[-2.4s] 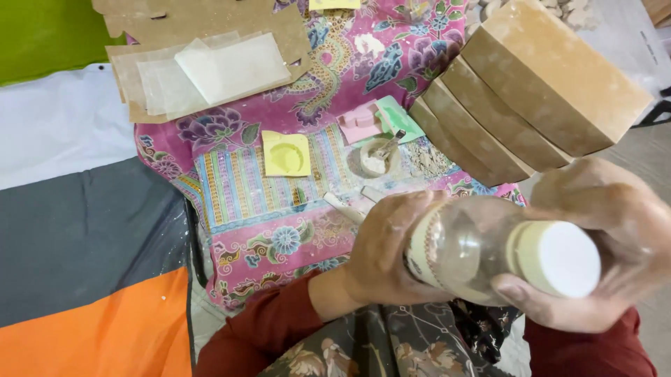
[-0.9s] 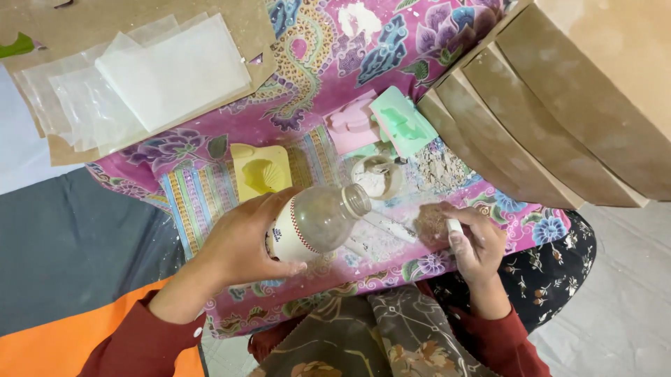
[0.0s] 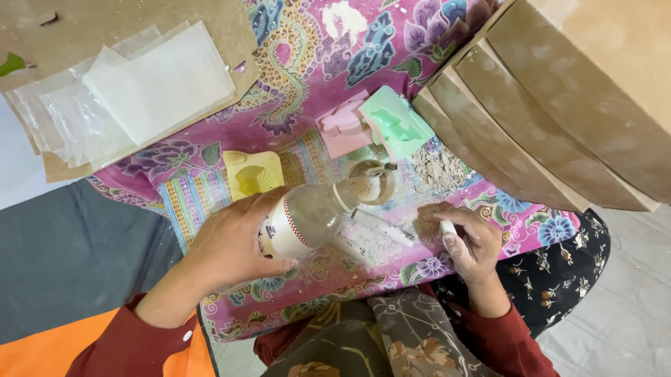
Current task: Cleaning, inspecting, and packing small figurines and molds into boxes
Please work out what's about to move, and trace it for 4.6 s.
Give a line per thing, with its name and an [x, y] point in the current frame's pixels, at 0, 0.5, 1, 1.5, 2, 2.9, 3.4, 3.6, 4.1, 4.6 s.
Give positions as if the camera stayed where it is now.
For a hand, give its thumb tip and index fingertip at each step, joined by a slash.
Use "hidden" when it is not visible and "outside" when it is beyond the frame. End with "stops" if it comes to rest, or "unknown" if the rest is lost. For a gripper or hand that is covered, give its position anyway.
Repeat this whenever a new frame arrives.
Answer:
clear plastic bottle with white label: [307, 219] [305, 217] [307, 217] [307, 216] [304, 211] [335, 264] [328, 335] outside outside outside
white bottle cap: [448, 230] [447, 230] [446, 229] [446, 229] [441, 225] [318, 319] outside outside outside outside
left hand: [296, 267]/[288, 189] [295, 263]/[286, 186] [296, 263]/[288, 186] [296, 261]/[287, 186] [303, 270]/[283, 186] [339, 317]/[319, 232] [356, 339]/[326, 267] outside/[382, 301] [307, 273]/[271, 215] [292, 231]/[262, 191]
right hand: [446, 234]/[440, 218] [446, 233]/[439, 217] [446, 233]/[439, 217] [447, 234]/[438, 218] [439, 239]/[438, 209] [352, 351]/[305, 332] outside outside outside outside

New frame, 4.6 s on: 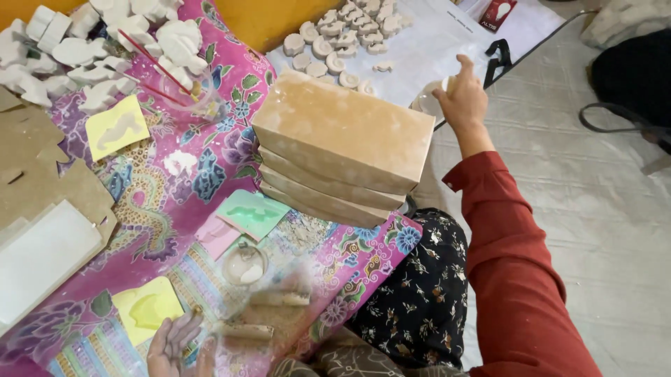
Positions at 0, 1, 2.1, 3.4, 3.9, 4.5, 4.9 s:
clear plastic bottle with white label: [431, 103] [448, 81] hidden hidden hidden hidden hidden
small clear mixing cup: [245, 265] [245, 265] [260, 267] [260, 268] [261, 267] [254, 273] [210, 280]
small metal spoon: [244, 252] [244, 252] [256, 260] [254, 266] [256, 269] [248, 279] [206, 273]
left hand: [209, 343]/[165, 317] [262, 306]/[213, 277] [270, 282]/[219, 250] [271, 289]/[226, 252] [270, 289]/[227, 252] [263, 294]/[215, 256] [225, 296]/[164, 274]
right hand: [435, 92]/[458, 60] [457, 76]/[472, 64] [260, 260]/[257, 249] [255, 264]/[256, 260] [255, 269]/[256, 265] [245, 277]/[248, 272] [206, 271]/[203, 267]

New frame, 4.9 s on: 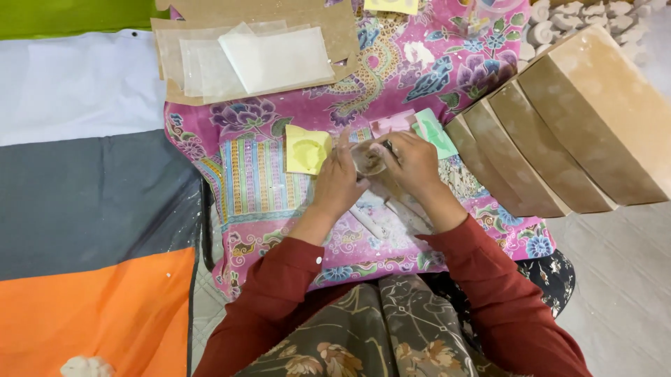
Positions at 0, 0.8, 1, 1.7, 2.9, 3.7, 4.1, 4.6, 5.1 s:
small metal spoon: [382, 150] [387, 152] [386, 150] [378, 150] [381, 159] [367, 156] [381, 150] stops
right hand: [380, 148]/[379, 144] [384, 146]/[388, 146] [381, 142]/[384, 148] [371, 149]/[374, 145] [398, 172]/[389, 167] [364, 159]/[365, 152] [380, 141]/[387, 140] [384, 140]/[384, 143] [379, 143]/[383, 139]

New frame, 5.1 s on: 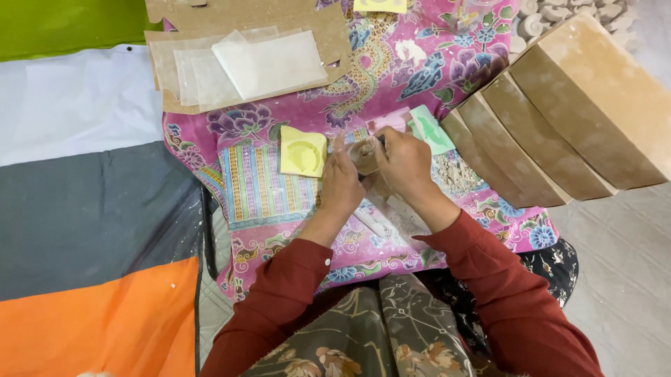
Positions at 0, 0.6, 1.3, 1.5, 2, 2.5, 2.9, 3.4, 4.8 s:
small metal spoon: [376, 147] [373, 149] [367, 155] [370, 159] [376, 143] [381, 159] [375, 169] [378, 161] [379, 162]
right hand: [375, 143]/[378, 139] [370, 150]/[374, 146] [359, 156]/[362, 151] [369, 162]/[369, 155] [372, 147]/[371, 139] [381, 164]/[380, 159] [370, 173]/[370, 164] [373, 168]/[374, 160] [373, 167]/[377, 161]

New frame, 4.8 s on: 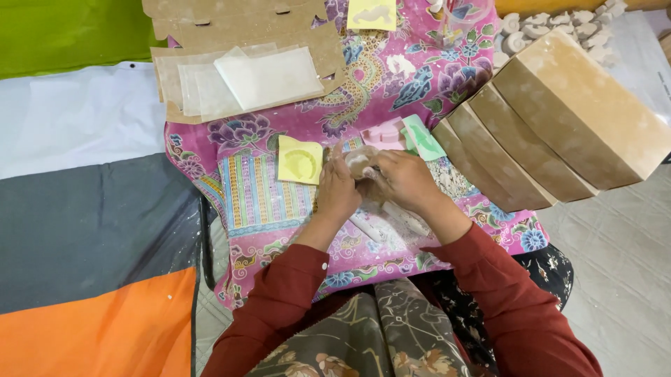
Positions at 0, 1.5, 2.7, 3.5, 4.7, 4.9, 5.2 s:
small metal spoon: [373, 168] [372, 163] [375, 156] [369, 154] [368, 159] [370, 158] [376, 154]
right hand: [368, 173]/[372, 167] [360, 162]/[361, 159] [369, 155]/[378, 153] [366, 154]/[367, 150] [363, 160]/[365, 156] [366, 160]/[371, 157] [377, 155]/[378, 151]

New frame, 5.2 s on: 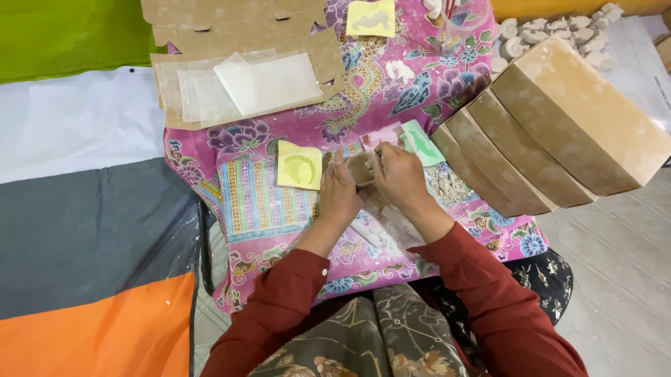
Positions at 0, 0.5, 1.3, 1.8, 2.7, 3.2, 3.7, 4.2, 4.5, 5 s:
left hand: [362, 195]/[339, 151] [358, 195]/[339, 151] [361, 194]/[337, 149] [359, 195]/[339, 150] [354, 190]/[341, 150] [349, 189]/[342, 151] [353, 188]/[343, 150] [351, 188]/[339, 148] [353, 189]/[344, 148] [354, 184]/[348, 150]
right hand: [376, 159]/[377, 155] [357, 166]/[357, 161] [363, 161]/[362, 156] [375, 158]/[375, 151] [372, 163]/[372, 158] [368, 156]/[373, 159] [381, 158]/[383, 155] [364, 174]/[365, 167] [371, 172]/[370, 167] [377, 168]/[376, 161]

